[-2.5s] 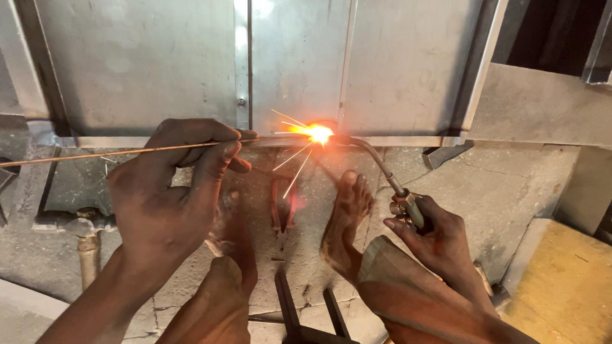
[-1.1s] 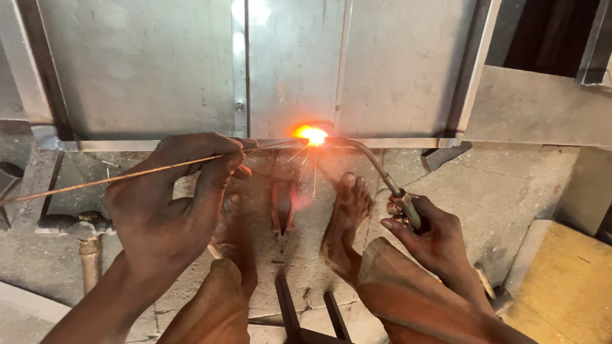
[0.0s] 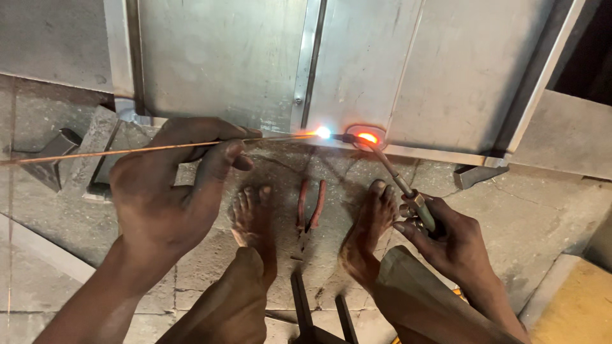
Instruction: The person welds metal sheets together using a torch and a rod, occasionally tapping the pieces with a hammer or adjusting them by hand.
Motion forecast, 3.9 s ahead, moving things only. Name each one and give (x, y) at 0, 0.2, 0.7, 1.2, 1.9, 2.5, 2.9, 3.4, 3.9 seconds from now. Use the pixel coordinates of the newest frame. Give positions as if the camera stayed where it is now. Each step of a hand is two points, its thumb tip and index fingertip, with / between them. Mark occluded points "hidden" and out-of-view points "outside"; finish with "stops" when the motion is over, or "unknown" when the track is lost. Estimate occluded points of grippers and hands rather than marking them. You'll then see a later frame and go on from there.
gas welding torch: (403, 184) (402, 185) (404, 185) (482, 190) (500, 180) (534, 193) (524, 194) (525, 192) (514, 187)
thin copper-colored filler rod: (153, 148) (156, 149) (157, 152) hidden hidden (187, 188) stops
wooden-handled hammer: (98, 199) (98, 199) (98, 199) (98, 199) (109, 248) (452, 269) (400, 217) (336, 211) (301, 206)
left hand: (231, 140)/(230, 132) (233, 144)/(232, 136) (226, 141)/(227, 133) (169, 209)/(182, 191) (119, 245)/(109, 247) (298, 211)/(277, 182) (290, 205)/(270, 183) (263, 201)/(245, 183) (245, 204)/(229, 181)
right hand: (401, 227)/(414, 207) (400, 228)/(412, 200) (402, 228)/(414, 201) (449, 195)/(469, 184) (461, 225)/(480, 210) (485, 225)/(507, 216) (478, 225)/(501, 214) (477, 227)/(499, 216) (470, 223)/(490, 211)

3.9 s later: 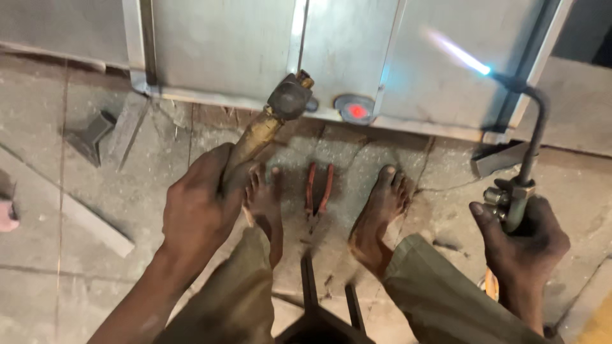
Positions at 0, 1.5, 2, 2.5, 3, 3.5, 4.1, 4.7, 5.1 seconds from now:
gas welding torch: (527, 166) (465, 144) (431, 151) (429, 155) (430, 152) (408, 156) (395, 155) stops
thin copper-colored filler rod: (190, 153) hidden hidden hidden hidden (97, 79) (135, 112) (143, 107) (147, 106)
wooden-handled hammer: (256, 136) (81, 224) stops
left hand: (243, 169)/(229, 149) (189, 164)/(187, 161) (107, 184)/(118, 150) (30, 163)/(40, 149) outside (67, 69)/(77, 65) (183, 109)/(174, 99) (185, 100)/(170, 94) (188, 99)/(172, 96)
right hand: (478, 205)/(502, 193) (435, 191)/(452, 167) (419, 198)/(431, 175) (417, 203)/(430, 178) (418, 199)/(432, 176) (403, 200)/(413, 181) (393, 200)/(403, 177) stops

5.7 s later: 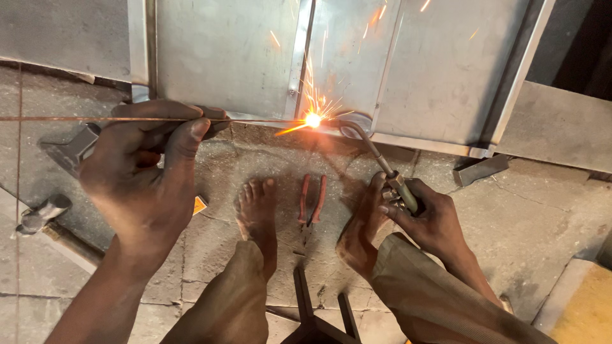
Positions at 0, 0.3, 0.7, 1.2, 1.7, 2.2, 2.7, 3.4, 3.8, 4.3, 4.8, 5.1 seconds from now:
gas welding torch: (385, 165) (386, 166) (384, 165) (384, 165) (385, 165) (384, 165) (383, 163) (381, 163) (381, 163) (381, 162) (398, 158) (378, 158)
thin copper-colored filler rod: (153, 119) (151, 120) (144, 116) (145, 121) (150, 122) (152, 116) (142, 115) (141, 114) (140, 112) (138, 110) (129, 119) (123, 121)
left hand: (197, 120)/(185, 116) (197, 122)/(185, 119) (205, 121)/(190, 118) (221, 125)/(218, 123) (225, 122)/(222, 120) (225, 121)/(222, 117) (223, 120)/(218, 114) (225, 120)/(219, 114) (224, 119)/(220, 113) (228, 118)/(225, 112) (218, 117)/(213, 108) (219, 122)/(215, 114)
right hand: (383, 211)/(391, 185) (384, 210)/(391, 185) (383, 210)/(392, 189) (382, 209)/(389, 185) (384, 209)/(392, 184) (383, 208)/(391, 184) (382, 208)/(389, 185) (380, 208)/(388, 186) (380, 208)/(387, 184) (381, 208)/(387, 184) (393, 194)/(394, 182) (380, 190)/(381, 182)

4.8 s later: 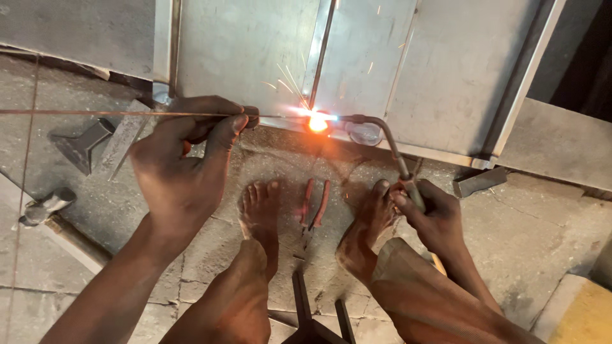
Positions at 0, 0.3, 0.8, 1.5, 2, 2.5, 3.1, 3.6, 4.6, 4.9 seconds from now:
gas welding torch: (402, 166) (382, 166) (379, 166) (379, 166) (376, 164) (378, 165) (378, 165) (375, 165) (379, 167) (380, 167)
thin copper-colored filler rod: (155, 114) (148, 115) (157, 114) (160, 107) (159, 106) (158, 105) (156, 99) (157, 98) (166, 103) (163, 100)
left hand: (237, 116)/(234, 107) (238, 122)/(234, 113) (244, 120)/(238, 112) (247, 118)/(245, 112) (245, 117)/(242, 107) (241, 118)/(238, 108) (243, 115)/(239, 105) (242, 115)/(236, 105) (252, 118)/(246, 107) (252, 115)/(246, 105)
right hand: (396, 201)/(396, 189) (383, 197)/(384, 189) (381, 196)/(384, 192) (381, 196)/(384, 191) (379, 195)/(381, 189) (380, 195)/(383, 187) (378, 196)/(381, 187) (375, 195)/(379, 184) (382, 198)/(384, 190) (382, 197)/(385, 190)

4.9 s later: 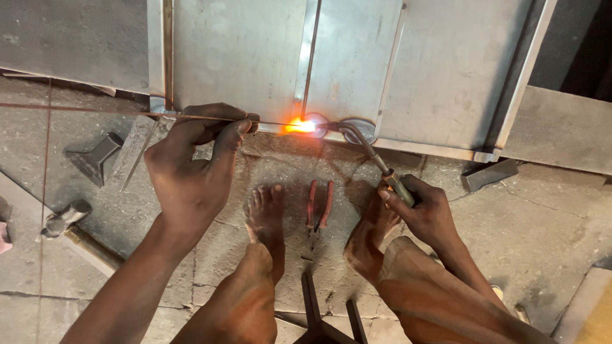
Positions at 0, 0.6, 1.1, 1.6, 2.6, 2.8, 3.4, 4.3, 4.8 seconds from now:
gas welding torch: (382, 165) (381, 166) (381, 165) (382, 164) (382, 164) (382, 164) (378, 165) (386, 163) (566, 143)
ribbed sheet metal panel: (339, 65) (339, 65) (339, 65) (339, 65) (339, 65) (339, 65) (339, 65) (339, 65) outside
left hand: (242, 123)/(236, 113) (247, 121)/(244, 113) (248, 120)/(246, 110) (254, 120)/(251, 112) (254, 123)/(251, 115) (249, 122)/(247, 114) (133, 179)/(131, 176) (56, 101)/(77, 119) outside
right hand: (385, 195)/(389, 189) (383, 195)/(387, 190) (383, 194)/(385, 183) (385, 195)/(387, 185) (385, 195)/(388, 185) (384, 195)/(386, 184) (381, 194)/(384, 183) (392, 192)/(395, 180) (530, 181)/(521, 189)

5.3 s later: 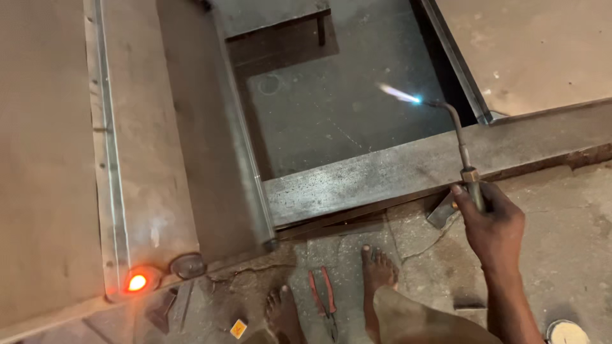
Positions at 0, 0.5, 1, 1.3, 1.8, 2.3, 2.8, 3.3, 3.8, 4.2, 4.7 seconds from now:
gas welding torch: (465, 156) outside outside (533, 149) (341, 172) (322, 237) (318, 245) stops
ribbed sheet metal panel: (124, 134) (200, 118) (277, 103) (278, 134) (282, 191) stops
right hand: (457, 189)/(469, 192) outside (607, 225)/outside (514, 184)/(521, 195) (353, 206)/(365, 203) (332, 259)/(339, 248) (327, 267)/(333, 255) stops

